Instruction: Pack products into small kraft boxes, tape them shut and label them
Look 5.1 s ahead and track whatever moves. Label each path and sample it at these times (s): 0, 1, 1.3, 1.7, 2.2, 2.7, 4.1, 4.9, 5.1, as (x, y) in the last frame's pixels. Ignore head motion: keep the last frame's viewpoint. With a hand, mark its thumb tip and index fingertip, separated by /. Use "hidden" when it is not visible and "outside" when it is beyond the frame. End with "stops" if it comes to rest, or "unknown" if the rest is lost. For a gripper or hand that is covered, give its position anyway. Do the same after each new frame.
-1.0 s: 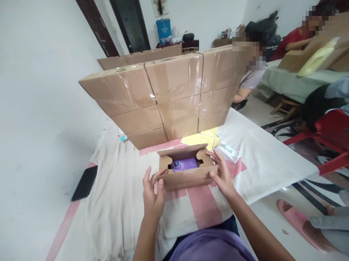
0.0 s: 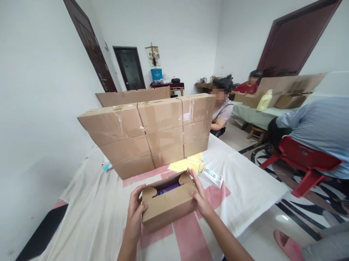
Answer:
small kraft box: (169, 201) (173, 192) (169, 195) stops
left hand: (145, 203)/(143, 188) (178, 202)/(175, 182) (181, 202)/(179, 181) (182, 203)/(179, 181) (181, 203)/(179, 181) (180, 202)/(178, 183) stops
right hand: (191, 192)/(191, 170) (192, 190)/(188, 175) (218, 178)/(213, 177) (220, 172)/(218, 176) (210, 171)/(218, 178) (211, 173)/(218, 179) (215, 176)/(218, 177) (219, 178)/(221, 181) (219, 178)/(221, 181)

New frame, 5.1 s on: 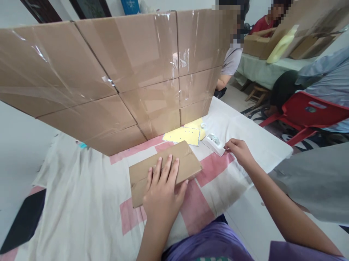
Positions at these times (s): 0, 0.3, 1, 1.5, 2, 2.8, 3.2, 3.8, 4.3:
piece of clear tape: hidden hidden hidden hidden hidden hidden hidden (227, 150) (182, 159)
left hand: (183, 178)/(177, 160) (183, 178)/(177, 159) (181, 178)/(177, 160) (181, 178)/(177, 159) (181, 177)/(176, 159) (182, 177)/(177, 160) (181, 178)/(177, 158) (183, 175)/(175, 158) (177, 193)/(171, 163)
right hand: (225, 145)/(227, 149) (225, 146)/(227, 151) (226, 149)/(229, 154) (227, 151)/(230, 154) (226, 150)/(231, 154) (225, 147)/(228, 154) (225, 150)/(227, 154) (228, 150)/(226, 158) (180, 162)/(187, 170)

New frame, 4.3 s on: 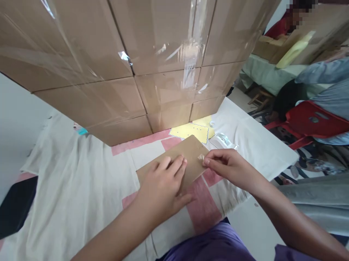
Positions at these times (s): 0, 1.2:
small kraft box: (174, 165) (176, 175)
piece of clear tape: (201, 157) (186, 156)
left hand: (192, 192)/(185, 160) (213, 192)/(191, 166)
right hand: (202, 161)/(206, 170) (184, 157)/(196, 160)

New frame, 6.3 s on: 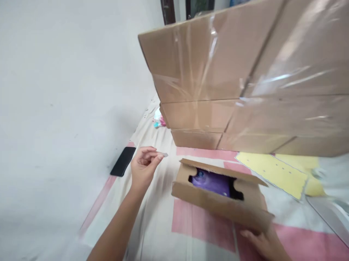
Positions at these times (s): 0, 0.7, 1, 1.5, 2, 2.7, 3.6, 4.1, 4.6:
small kraft box: hidden (252, 219) (253, 211) (243, 203) (244, 203) (240, 198) stops
small white label: (164, 154) outside (304, 233) (272, 212) (276, 210) (270, 207) (265, 204) (268, 205) (283, 204)
left hand: (163, 154)/(157, 151) outside (239, 210)/(247, 201) (233, 201)/(236, 191) (234, 195)/(235, 198) (237, 206)/(242, 204) (237, 217)/(238, 200) (243, 223)/(243, 201) (248, 229)/(250, 203)

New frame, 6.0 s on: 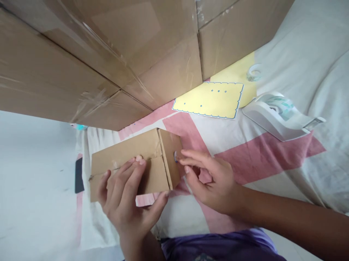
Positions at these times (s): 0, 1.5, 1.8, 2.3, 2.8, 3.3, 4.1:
small kraft box: (137, 164) (135, 164) (133, 164) (131, 165) (131, 165) (132, 165) (117, 178)
left hand: (160, 183)/(144, 161) (161, 185)/(145, 166) (159, 186)/(146, 166) (158, 185)/(144, 166) (157, 186)/(145, 166) (157, 186)/(145, 166) (155, 185)/(142, 173)
right hand: (188, 168)/(180, 153) (192, 169)/(174, 163) (188, 169)/(170, 164) (189, 169)/(169, 165) (189, 167)/(175, 165) (190, 171)/(174, 171) (169, 197)/(164, 131)

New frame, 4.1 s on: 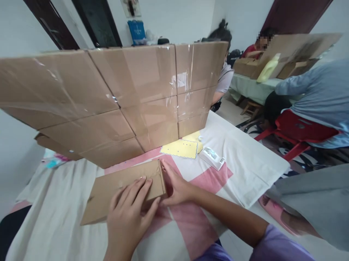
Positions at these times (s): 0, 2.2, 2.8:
left hand: (153, 195)/(152, 180) (167, 193)/(171, 176) (55, 167)/(43, 162)

